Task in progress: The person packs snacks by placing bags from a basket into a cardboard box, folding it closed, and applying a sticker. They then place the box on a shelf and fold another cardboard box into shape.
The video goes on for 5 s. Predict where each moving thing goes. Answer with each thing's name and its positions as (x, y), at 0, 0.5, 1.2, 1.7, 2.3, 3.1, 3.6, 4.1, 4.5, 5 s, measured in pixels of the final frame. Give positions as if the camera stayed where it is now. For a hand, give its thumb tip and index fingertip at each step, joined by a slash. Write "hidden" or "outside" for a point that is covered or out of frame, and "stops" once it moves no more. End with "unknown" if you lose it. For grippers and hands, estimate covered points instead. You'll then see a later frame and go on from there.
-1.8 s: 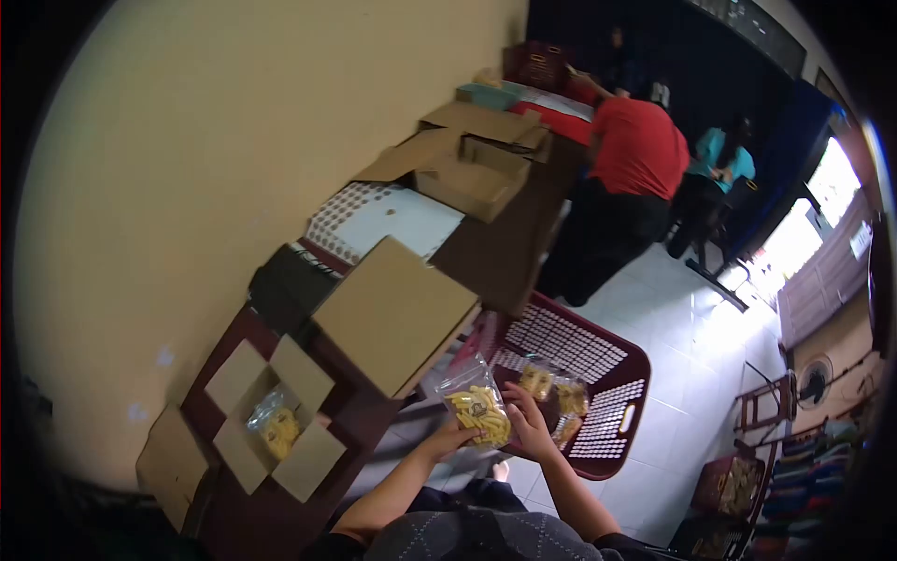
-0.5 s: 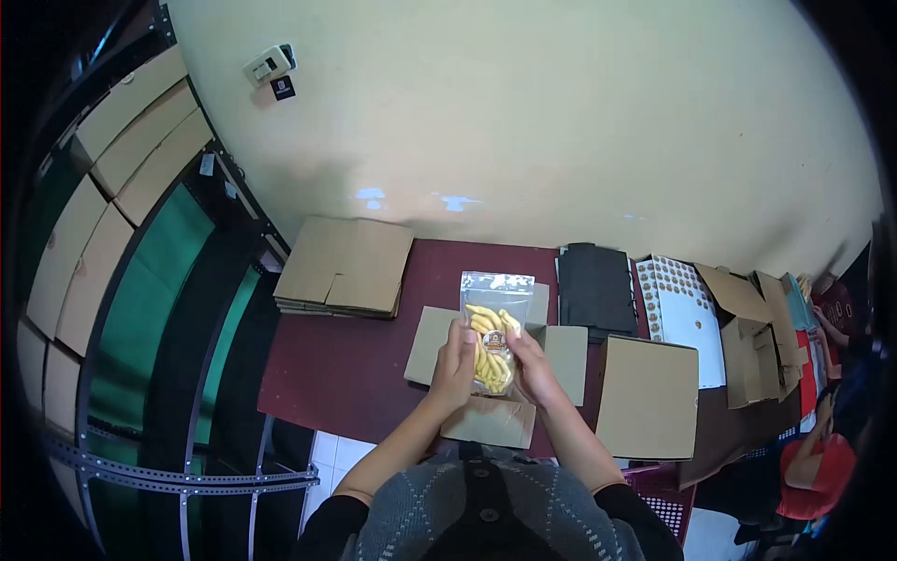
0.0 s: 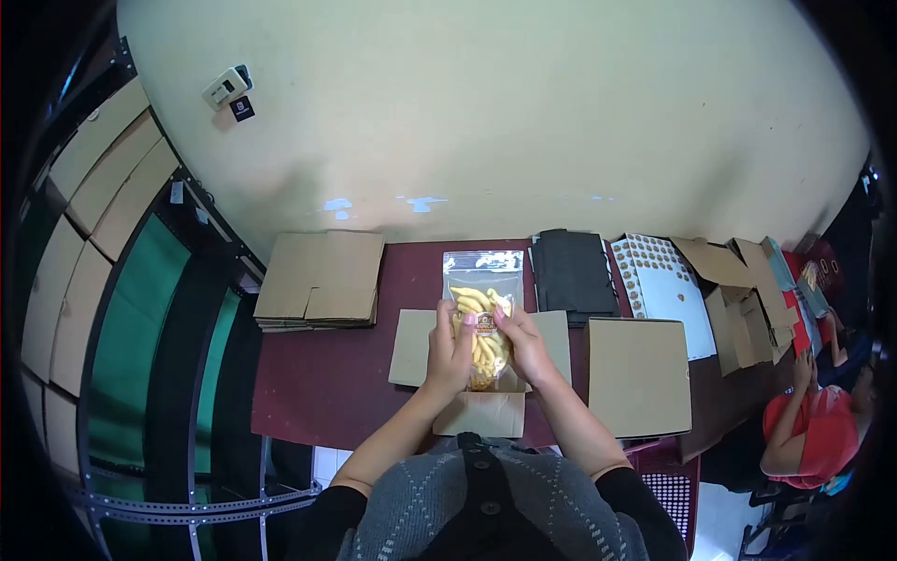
clear bag of yellow snack sticks: (482, 323) (481, 323) (473, 355) (494, 326) (484, 371) (489, 331) (495, 354) (491, 359) (492, 359) (500, 360)
left hand: (472, 316)/(467, 309) (462, 316)/(457, 300) (465, 315)/(469, 317) (505, 347)/(487, 298) (471, 345)/(485, 347) (497, 338)/(498, 331) (486, 387)/(484, 358) (481, 385)/(481, 359) (491, 379)/(491, 351) (588, 455)/(607, 444)
right hand: (497, 311)/(480, 301) (502, 317)/(484, 309) (495, 319)/(491, 322) (498, 335)/(498, 312) (508, 343)/(499, 340) (509, 346)/(529, 308) (512, 360)/(520, 330) (497, 369)/(502, 351) (498, 367)/(502, 345) (604, 497)/(618, 487)

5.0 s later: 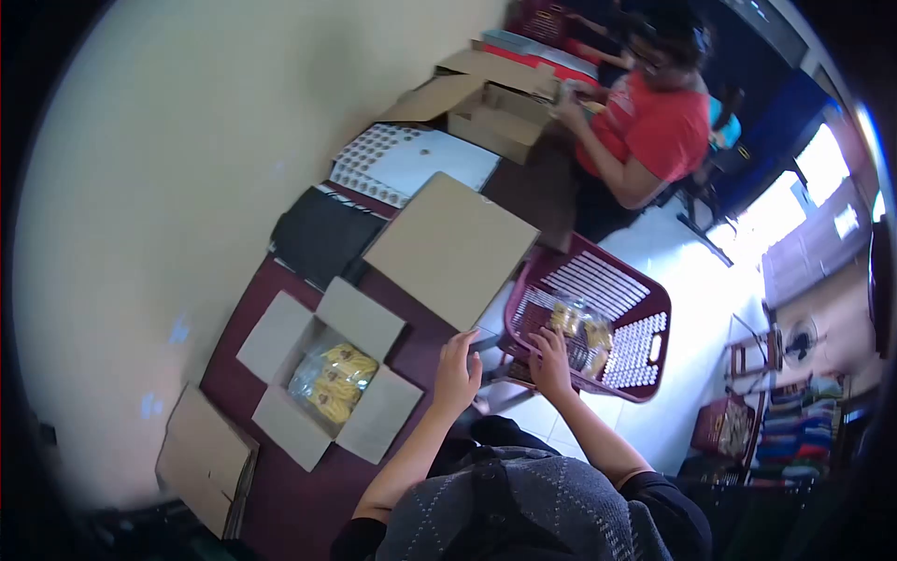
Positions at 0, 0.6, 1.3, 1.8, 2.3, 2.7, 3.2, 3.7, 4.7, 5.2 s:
clear bag of yellow snack sticks: (597, 359) (597, 359) (606, 360) (607, 288) (395, 344) (333, 427) (299, 427) (301, 402) (308, 402) (292, 383)
left hand: (476, 355)/(478, 332) (599, 341)/(595, 338) (570, 371)/(574, 371) (595, 317)/(580, 304) (386, 365)/(373, 344) (339, 430)/(329, 423) (302, 436)/(297, 430) (327, 401)/(294, 401) (295, 399)/(289, 389) (301, 407)/(268, 384)
right hand: (535, 353)/(535, 336) (618, 351)/(612, 350) (591, 361)/(590, 360) (610, 326)/(609, 323) (439, 359)/(435, 318) (348, 419)/(340, 416) (312, 424)/(310, 423) (303, 397)/(304, 402) (301, 386)/(298, 389) (297, 371)/(282, 360)

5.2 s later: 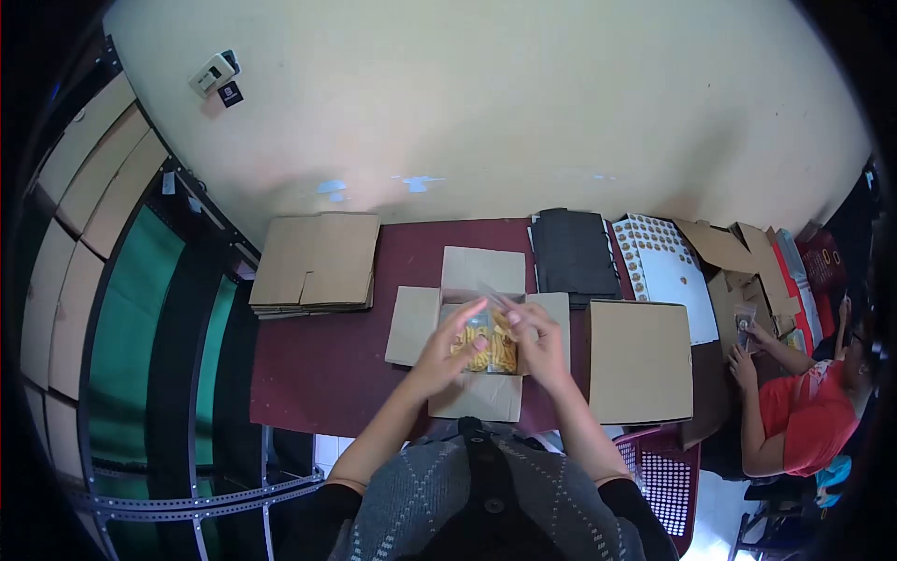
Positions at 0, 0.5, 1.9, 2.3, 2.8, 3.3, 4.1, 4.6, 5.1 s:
clear bag of yellow snack sticks: (502, 323) (479, 344) (474, 320) (475, 319) (467, 315) stops
clear bag of yellow snack sticks: hidden hidden hidden hidden hidden hidden (621, 524) (608, 521) (640, 501)
left hand: (486, 342)/(480, 301) (466, 334)/(466, 334) (474, 347)/(472, 326) (474, 356)/(469, 331) (547, 386)/(558, 361) (600, 479)/(619, 465) (608, 516)/(610, 511) (598, 512)/(586, 521) (632, 500)/(635, 490)
right hand: (511, 320)/(506, 300) (496, 329)/(495, 325) (481, 343)/(484, 322) (482, 338)/(485, 314) (552, 382)/(572, 355) (594, 502)/(619, 493) (605, 542)/(613, 541) (607, 527)/(614, 523) (647, 509)/(651, 501)

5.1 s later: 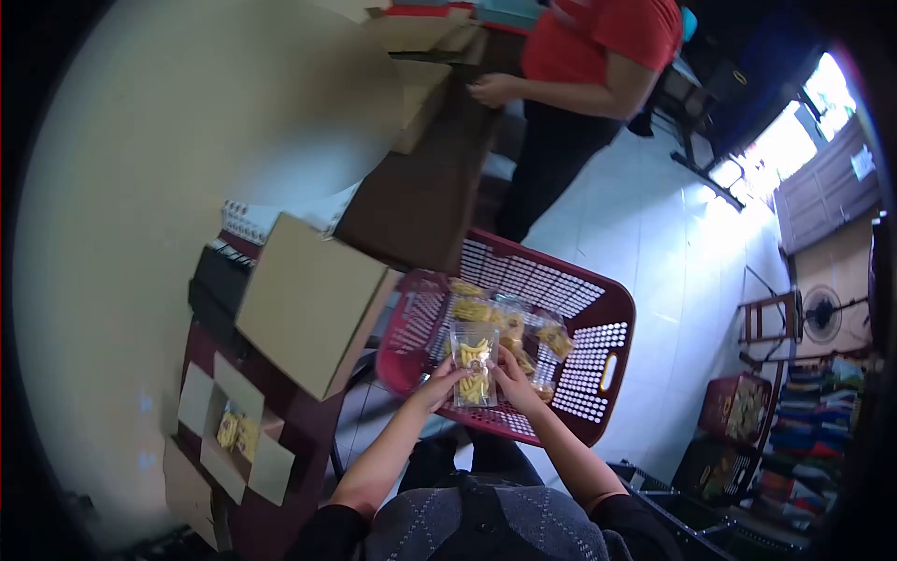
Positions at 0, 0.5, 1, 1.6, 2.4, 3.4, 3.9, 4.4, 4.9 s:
clear bag of yellow snack sticks: (474, 366) (259, 445) (206, 494) (196, 461) (206, 486) (193, 488) (196, 485) (210, 443) (219, 435)
left hand: (469, 372)/(469, 353) (252, 450)/(249, 429) (202, 503)/(199, 485) (206, 470)/(186, 451) (192, 476)/(195, 474) (187, 493)/(189, 480) (176, 501)/(173, 475) (209, 469)/(208, 453) (219, 452)/(201, 441)
right hand: (490, 364)/(489, 347) (263, 441)/(258, 428) (205, 494)/(203, 486) (188, 457)/(193, 451) (184, 466)/(188, 465) (188, 487)/(186, 480) (184, 461)/(189, 454) (207, 419)/(209, 402) (229, 430)/(216, 412)

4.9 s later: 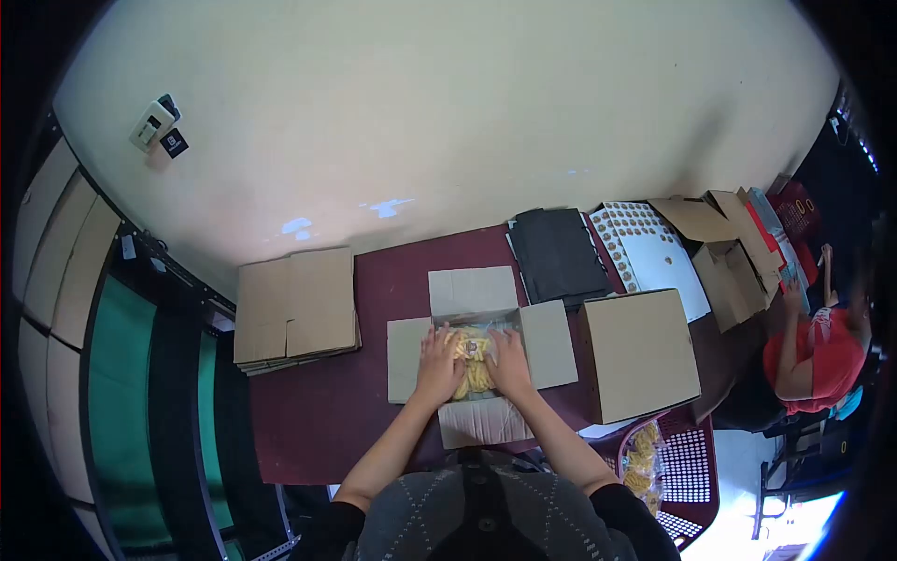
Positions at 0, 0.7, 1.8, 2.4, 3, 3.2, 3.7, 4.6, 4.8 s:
clear bag of yellow snack sticks: hidden hidden hidden hidden (636, 495) (653, 478) (650, 434) (466, 389) (470, 376)
left hand: (460, 357)/(453, 327) (473, 385)/(463, 357) (635, 474)/(651, 446) (638, 475)/(636, 463) (640, 488)/(632, 487) (639, 488)/(637, 473) (655, 436)/(649, 417) (451, 394)/(450, 371) (470, 389)/(455, 355)
right hand: (490, 354)/(498, 329) (485, 372)/(490, 346) (645, 501)/(665, 494) (657, 505)/(670, 504) (650, 495)/(643, 497) (658, 493)/(651, 496) (658, 448)/(656, 430) (483, 387)/(462, 377) (472, 379)/(459, 371)

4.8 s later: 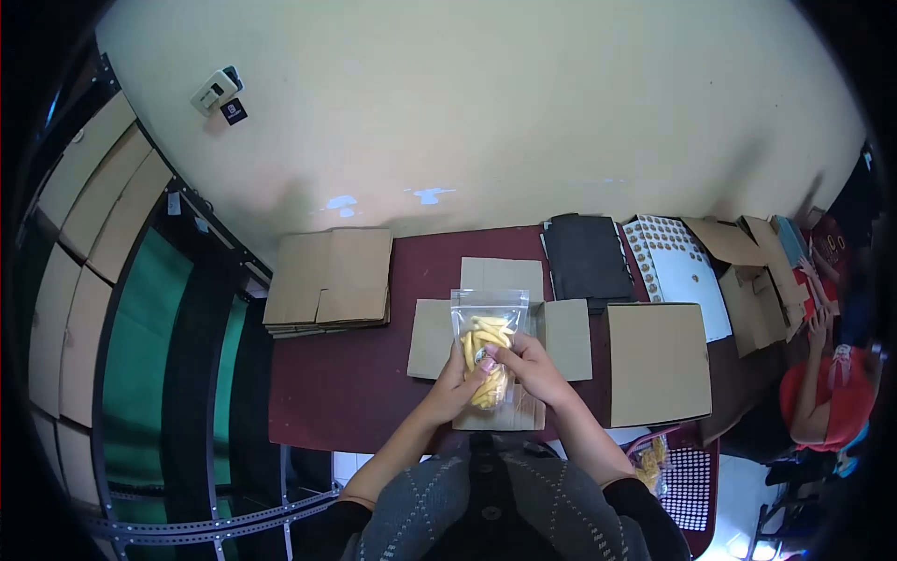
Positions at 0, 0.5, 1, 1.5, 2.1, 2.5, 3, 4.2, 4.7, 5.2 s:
clear bag of yellow snack sticks: (488, 348) (501, 351) (507, 377) (504, 409) (497, 378) (486, 377) (525, 358) (498, 336) stops
left hand: (486, 360)/(477, 328) (501, 375)/(489, 330) (510, 383)/(499, 332) (490, 368)/(502, 347) (499, 347)/(508, 341) (473, 345)/(494, 343) (519, 391)/(516, 328) (455, 362)/(445, 330) (456, 410)/(481, 382) (473, 367)/(453, 336)
right hand: (489, 349)/(479, 343) (494, 358)/(495, 343) (527, 354)/(518, 348) (539, 370)/(522, 363) (513, 342)/(513, 334) (515, 353)/(507, 341) (576, 314)/(575, 297) (537, 360)/(537, 341) (592, 362)/(600, 344) (535, 353)/(538, 332)

